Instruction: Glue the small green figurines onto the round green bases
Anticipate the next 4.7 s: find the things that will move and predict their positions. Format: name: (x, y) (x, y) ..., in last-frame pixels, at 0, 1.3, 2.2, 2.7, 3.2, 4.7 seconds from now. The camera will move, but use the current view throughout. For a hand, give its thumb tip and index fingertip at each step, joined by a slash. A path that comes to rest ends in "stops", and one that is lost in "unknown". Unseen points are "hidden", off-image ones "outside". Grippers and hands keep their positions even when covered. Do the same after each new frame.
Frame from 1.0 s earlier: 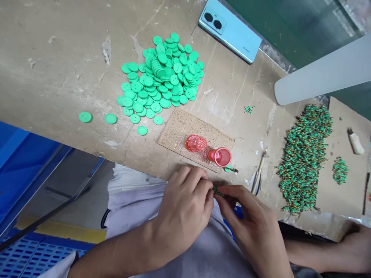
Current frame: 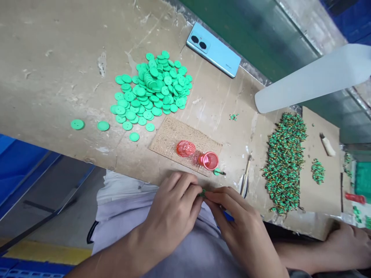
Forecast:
round green base: (203, 192) hidden (201, 198) (196, 208) (194, 222) (191, 220)
left hand: (199, 192)/(203, 195) (203, 193)/(206, 193) (200, 211)/(202, 209) (194, 213)/(199, 219) (192, 224)/(199, 224) (187, 226)/(195, 221)
right hand: (212, 200)/(204, 203) (213, 203)/(203, 197) (209, 211)/(204, 211) (206, 225)/(197, 223) (207, 251)/(195, 244) (202, 254)/(190, 245)

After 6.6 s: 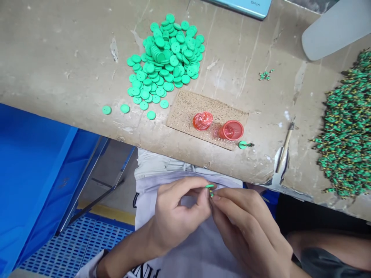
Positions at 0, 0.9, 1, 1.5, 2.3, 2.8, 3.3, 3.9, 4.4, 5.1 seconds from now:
round green base: (210, 186) (216, 201) (217, 203) (218, 205) (215, 201) (215, 204) (218, 211) (214, 211) stops
small green and gold figurine: (212, 194) (218, 216) (218, 218) (219, 221) (217, 217) (216, 219) (217, 225) (216, 224) (217, 227) (216, 223)
left hand: (204, 191)/(211, 190) (211, 209)/(223, 210) (210, 212)/(223, 210) (214, 211)/(225, 213) (210, 209)/(218, 208) (208, 210)/(219, 213) (206, 213)/(219, 218) (204, 212)/(215, 218) (202, 217)/(211, 226) (204, 214)/(215, 221)
right hand: (216, 209)/(212, 201) (221, 228)/(219, 224) (221, 229)/(219, 225) (224, 234)/(223, 232) (218, 226)/(216, 227) (216, 231)/(217, 232) (218, 233)/(217, 236) (220, 216)/(219, 218) (219, 222)/(221, 227) (218, 218)/(218, 226)

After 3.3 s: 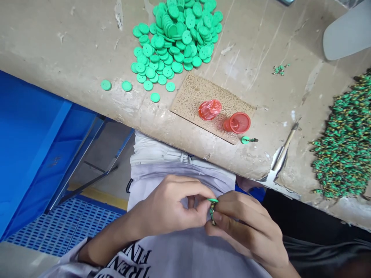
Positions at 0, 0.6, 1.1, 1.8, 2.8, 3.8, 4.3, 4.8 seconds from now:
round green base: (213, 200) (209, 200) (208, 203) (207, 201) (217, 204) (218, 222) (219, 223) (219, 229)
small green and gold figurine: (212, 213) (210, 212) (209, 215) (208, 212) (218, 220) (224, 240) (225, 247) (226, 252)
left hand: (201, 201)/(214, 206) (199, 201)/(210, 206) (196, 205)/(204, 214) (198, 203)/(208, 210) (208, 214)/(219, 223) (203, 235)/(231, 233) unknown
right hand: (212, 220)/(211, 223) (215, 206)/(213, 207) (213, 211)/(213, 216) (212, 207)/(210, 214) (216, 206)/(218, 217) (221, 224)/(220, 238) (218, 229)/(216, 239) (220, 234)/(225, 249)

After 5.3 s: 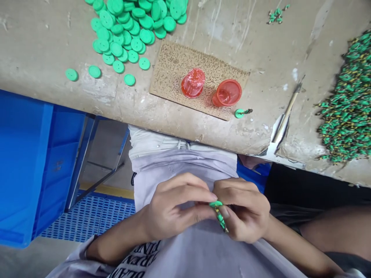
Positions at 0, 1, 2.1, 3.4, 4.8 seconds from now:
left hand: (218, 212)/(219, 203) (216, 217)/(218, 210) (209, 202)/(217, 209) (204, 200)/(218, 215) (202, 201)/(215, 219)
right hand: (216, 208)/(216, 217) (218, 212)/(216, 224) (214, 207)/(218, 223) (214, 212)/(223, 227) (215, 215)/(219, 224)

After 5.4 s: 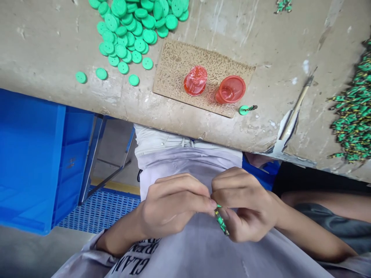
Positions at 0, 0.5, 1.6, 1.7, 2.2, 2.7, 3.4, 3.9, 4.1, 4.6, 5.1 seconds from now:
round green base: (218, 206) (216, 199) (213, 195) (213, 196) (213, 187) (212, 188) (216, 184) (208, 179) (205, 177) (206, 173) (203, 170)
small green and gold figurine: (221, 222) (219, 215) (215, 209) (217, 209) (215, 201) (216, 202) (218, 197) (212, 187) (210, 184) stops
left hand: (206, 201)/(218, 217) (207, 196)/(217, 204) (215, 202)/(215, 199) (214, 201)/(215, 197) (211, 193)/(214, 189) (211, 196)/(212, 190) (213, 189)/(217, 185) (209, 185)/(210, 181) (206, 182)/(205, 179) (206, 181)/(208, 176) (206, 176)/(204, 175)
right hand: (220, 210)/(225, 224) (220, 204)/(225, 218) (215, 198)/(225, 214) (215, 198)/(222, 213) (213, 193)/(210, 202) (215, 193)/(214, 198) (218, 189)/(213, 191) (212, 198)/(205, 178) (209, 194)/(206, 170) (211, 187)/(210, 188) (207, 187)/(204, 187)

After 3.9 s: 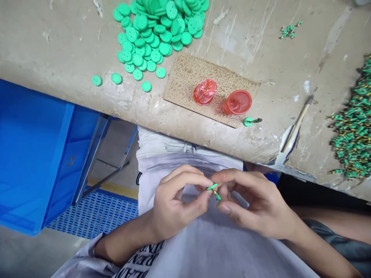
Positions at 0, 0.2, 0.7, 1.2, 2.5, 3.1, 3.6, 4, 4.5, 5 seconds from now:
round green base: (212, 187) (210, 184) (211, 181) (209, 177) (205, 180) (204, 181) (204, 181) (207, 183) (207, 182) (212, 189)
small green and gold figurine: (217, 195) (215, 192) (218, 190) (217, 190) hidden hidden hidden (210, 192) (209, 194) (213, 203)
left hand: (213, 193)/(215, 188) (210, 189)/(210, 187) (210, 188)/(213, 184) (211, 183)/(209, 182) (206, 187)/(203, 183) (206, 188)/(201, 188) (206, 188)/(202, 188) (209, 191)/(208, 186) (207, 188)/(210, 183) (210, 195)/(218, 187)
right hand: (216, 206)/(210, 186) (213, 202)/(211, 177) (216, 195)/(215, 195) (211, 195)/(210, 194) (213, 201)/(205, 193) (212, 204)/(203, 195) (213, 201)/(204, 194) (207, 207)/(210, 202) (218, 192)/(217, 189) (214, 195)/(212, 201)

